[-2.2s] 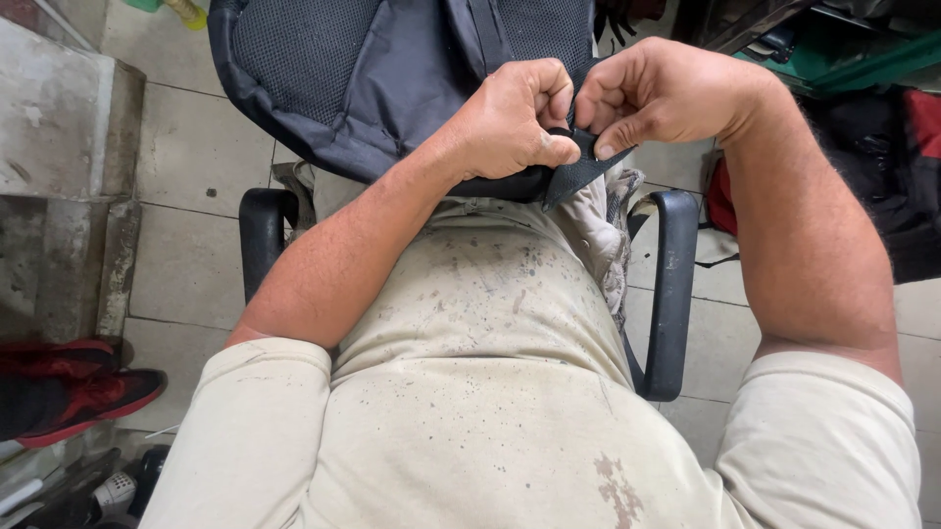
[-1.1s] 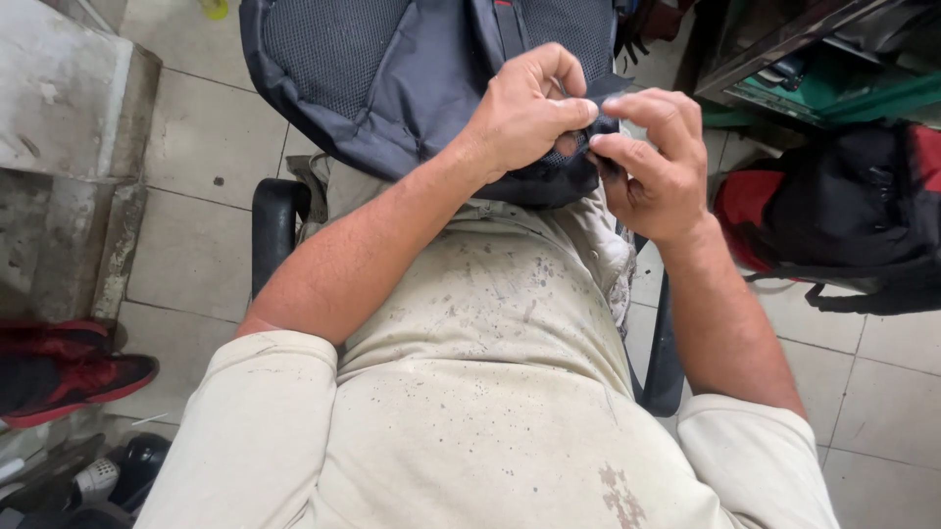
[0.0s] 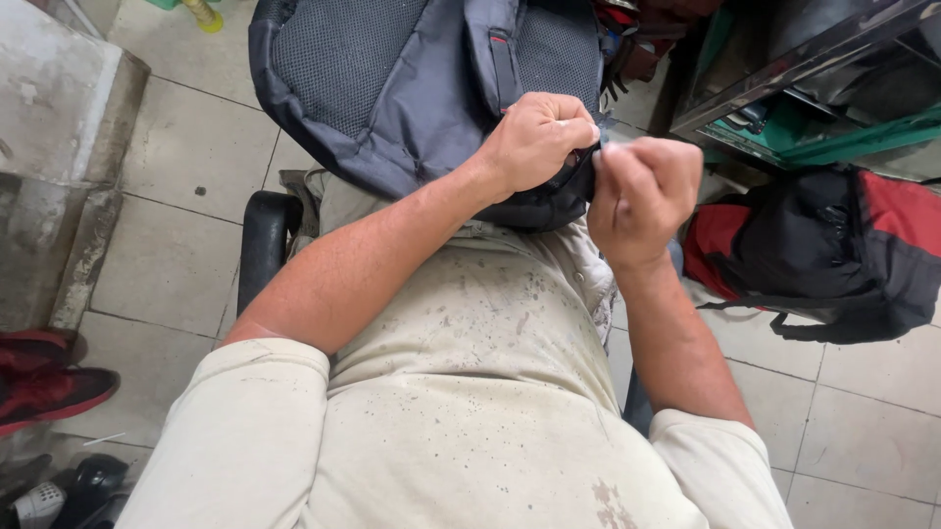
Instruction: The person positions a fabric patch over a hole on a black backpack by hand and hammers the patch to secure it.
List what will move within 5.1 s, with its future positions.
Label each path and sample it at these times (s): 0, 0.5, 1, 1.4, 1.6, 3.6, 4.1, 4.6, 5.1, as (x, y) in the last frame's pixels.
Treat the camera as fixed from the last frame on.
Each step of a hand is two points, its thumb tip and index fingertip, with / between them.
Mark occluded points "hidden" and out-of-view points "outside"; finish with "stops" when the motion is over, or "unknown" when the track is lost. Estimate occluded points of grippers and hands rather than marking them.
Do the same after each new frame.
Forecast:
black and grey backpack: (429, 88) (427, 90) (428, 86) (433, 83) (431, 79) (414, 69) (432, 88) stops
black triangular fabric patch: (595, 159) (595, 188) (599, 185) (604, 178) (604, 166) hidden (607, 159) (619, 160) (595, 128)
left hand: (588, 133)/(585, 150) (591, 162)/(575, 167) (587, 178)/(596, 159) (590, 179)/(601, 155) (587, 169)/(597, 145) (538, 112)/(552, 87) (585, 167)/(584, 130) (598, 165)/(591, 129) (584, 145)/(586, 85)
right hand: (613, 153)/(610, 150) (618, 152)/(619, 153) (613, 147)/(624, 147) (619, 140)/(636, 135) (630, 134)/(669, 122) unknown

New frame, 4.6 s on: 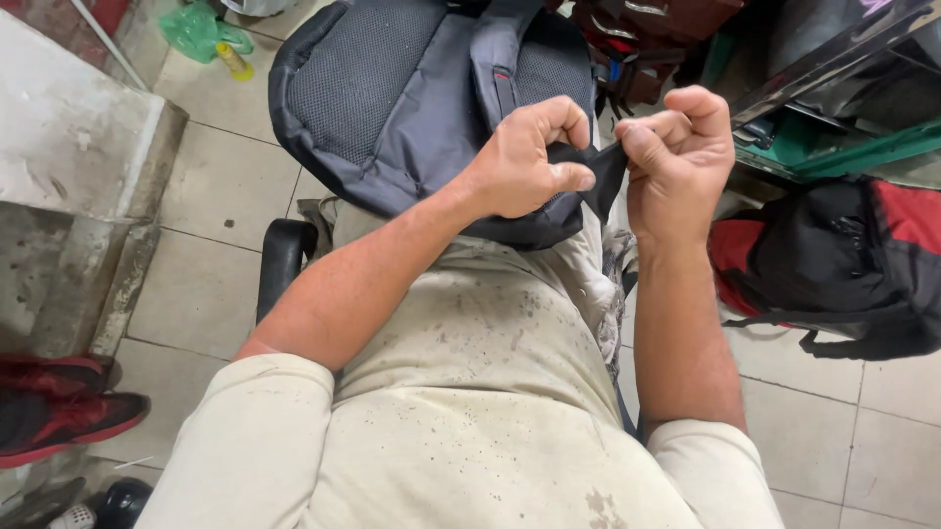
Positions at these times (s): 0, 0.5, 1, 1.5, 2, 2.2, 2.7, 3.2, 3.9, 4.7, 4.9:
black triangular fabric patch: (606, 173) (582, 145) (580, 152) (587, 141) (612, 119) (602, 178) (634, 161) (645, 119) (694, 144) (683, 133) (641, 152)
left hand: (587, 178)/(577, 146) (572, 161)/(570, 107) (574, 158)/(559, 127) (581, 134)/(573, 104) (586, 150)/(589, 124) (579, 136)/(582, 165) (589, 167)/(600, 131) (593, 140)/(609, 115) (545, 103)/(580, 96) (536, 81)/(576, 65) (530, 65)/(563, 47)
right hand: (624, 128)/(672, 96) (583, 175)/(588, 169) (596, 161)/(647, 139) (643, 120)/(669, 91) (627, 140)/(660, 110) (644, 160)/(641, 125) (638, 151)/(674, 120) (618, 154)/(657, 119) (704, 136)/(745, 112) (670, 149)/(686, 169) (642, 166)/(652, 134)

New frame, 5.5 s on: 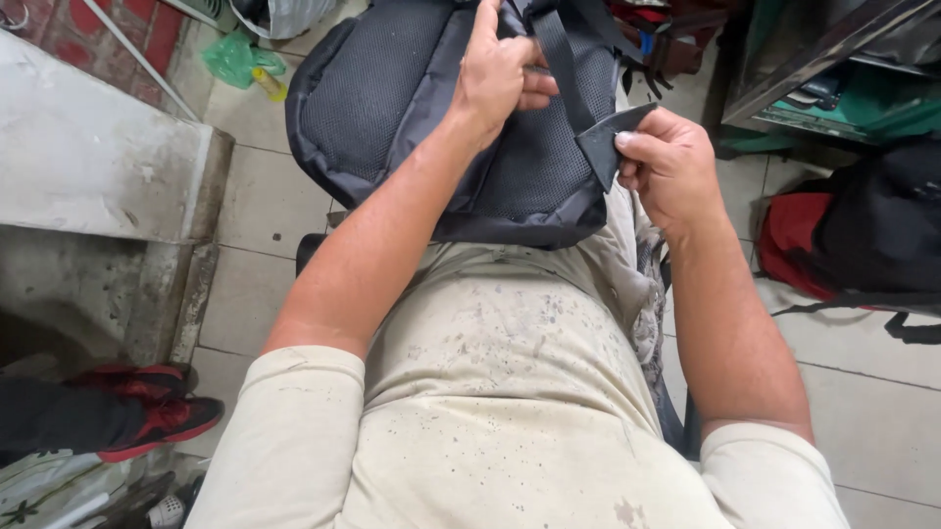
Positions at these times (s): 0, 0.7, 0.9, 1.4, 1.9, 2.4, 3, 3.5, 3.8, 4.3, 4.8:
black and grey backpack: (448, 115) (456, 107) (456, 104) (452, 120) (450, 122) (452, 120) (452, 119) (444, 109) (463, 114) (457, 109) (447, 45)
black triangular fabric patch: (606, 141) (593, 139) (595, 139) (595, 151) (590, 161) (587, 163) (602, 145) (592, 85) (575, 85) (527, 67) outside
left hand: (535, 46)/outside (568, 131)/(586, 76) (580, 146)/(595, 86) (582, 164)/(591, 92) (564, 159)/(584, 114) (549, 86)/(575, 30) (588, 136)/(594, 64) (582, 80)/(580, 7) (574, 59)/outside (530, 52)/(523, 30) outside
right hand: (617, 141)/(631, 149) (616, 169)/(631, 147) (604, 174)/(615, 144) (616, 139)/(618, 124) (601, 146)/(611, 148) (597, 151)/(610, 153) (611, 140)/(629, 117) (605, 63)/(633, 42) (588, 52)/(600, 36) (541, 48)/(544, 42) outside

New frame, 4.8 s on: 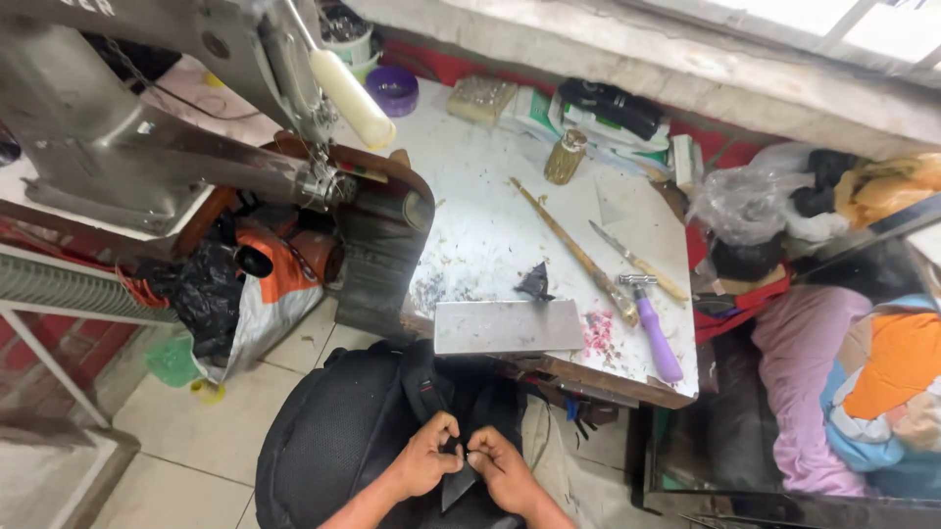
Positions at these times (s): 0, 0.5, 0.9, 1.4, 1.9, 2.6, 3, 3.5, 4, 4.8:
black triangular fabric patch: (457, 482) (431, 423) (477, 315) (482, 318) (479, 314) (488, 317) (487, 314) (488, 316) (485, 309) (482, 307)
small purple-handled hammer: (653, 326) (653, 326) (644, 299) (626, 275) (600, 305) (559, 351) (526, 320) (521, 302) (522, 309) (523, 343)
left hand: (458, 461)/(454, 439) (417, 412)/(412, 404) (463, 332)/(462, 309) (468, 334)/(464, 324) (468, 331)/(464, 324) (477, 331)/(472, 331) (476, 331)/(472, 333) (478, 333)/(474, 332) (481, 330)/(470, 332) (472, 339)/(466, 332)
right hand: (469, 456)/(470, 452) (537, 426)/(547, 423) (633, 300)/(638, 292) (598, 296)/(607, 279) (594, 290)/(600, 257) (584, 375)/(579, 349) (545, 347)/(530, 323) (539, 325)/(528, 309) (542, 335)/(530, 321) (544, 367)/(530, 346)

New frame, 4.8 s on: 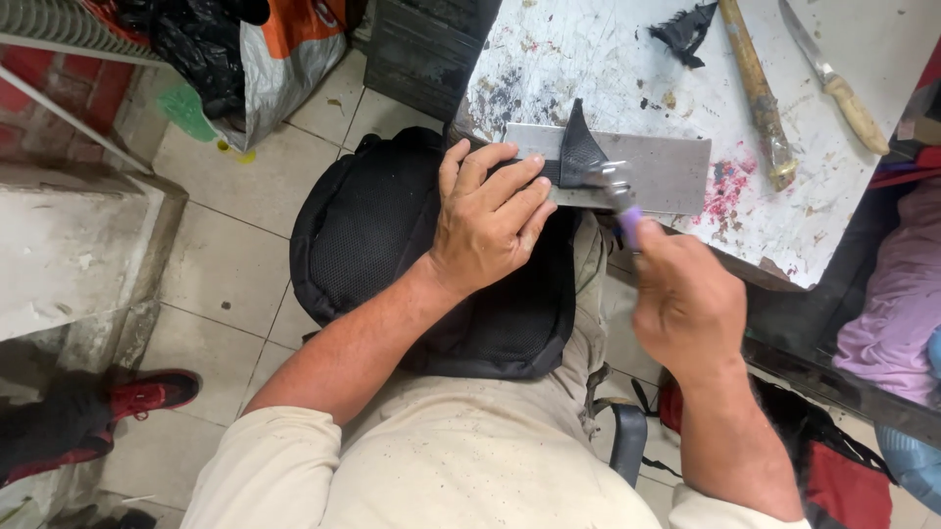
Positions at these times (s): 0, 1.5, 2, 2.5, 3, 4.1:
black triangular fabric patch: (581, 151) (581, 154) (586, 153) (586, 149) (590, 152) (601, 157)
small purple-handled hammer: (628, 216) (624, 186) (614, 206) (636, 217) (661, 219) (665, 200)
left hand: (556, 200)/(547, 186) (555, 198)/(550, 186) (553, 199)/(550, 188) (552, 198)/(550, 188) (553, 198)/(551, 183) (572, 168)/(567, 174)
right hand: (647, 253)/(638, 225) (645, 223)/(637, 204) (640, 244)/(629, 225) (657, 254)/(649, 239) (674, 255)/(671, 234) (670, 234)/(676, 205)

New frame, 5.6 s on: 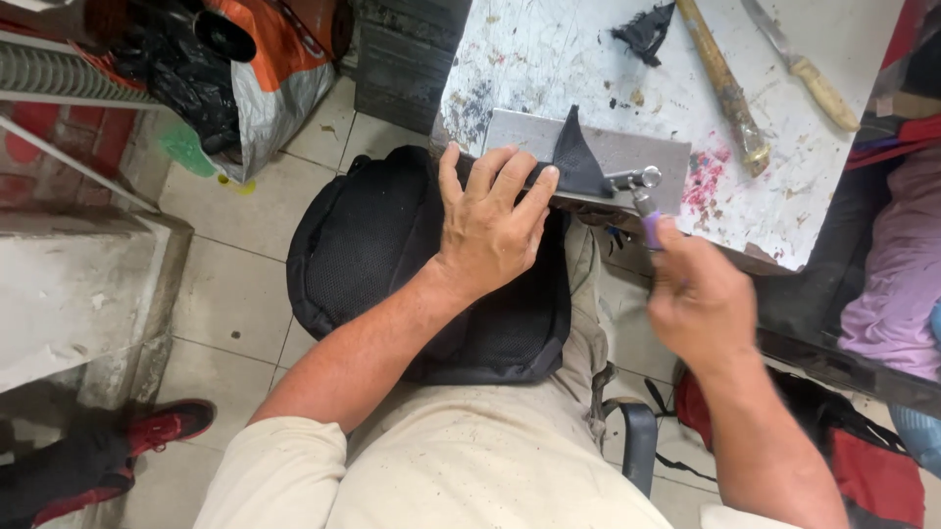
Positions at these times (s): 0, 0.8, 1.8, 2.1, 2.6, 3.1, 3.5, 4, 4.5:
small purple-handled hammer: (651, 220) (642, 204) (640, 217) (671, 224) (656, 196) (627, 184) (595, 208) (625, 198) (598, 160)
left hand: (545, 207)/(551, 176) (526, 214)/(537, 181) (523, 211)/(537, 184) (521, 209)/(534, 189) (523, 215)/(537, 183) (521, 214)/(536, 185) (521, 214)/(536, 186) (523, 219)/(538, 186) (523, 222)/(536, 186)
right hand: (670, 251)/(660, 233) (637, 237)/(633, 210) (656, 251)/(644, 221) (685, 268)/(675, 237) (658, 237)/(653, 212) (639, 225)/(630, 192) (622, 245)/(607, 216) (642, 233)/(636, 211) (617, 200)/(611, 176)

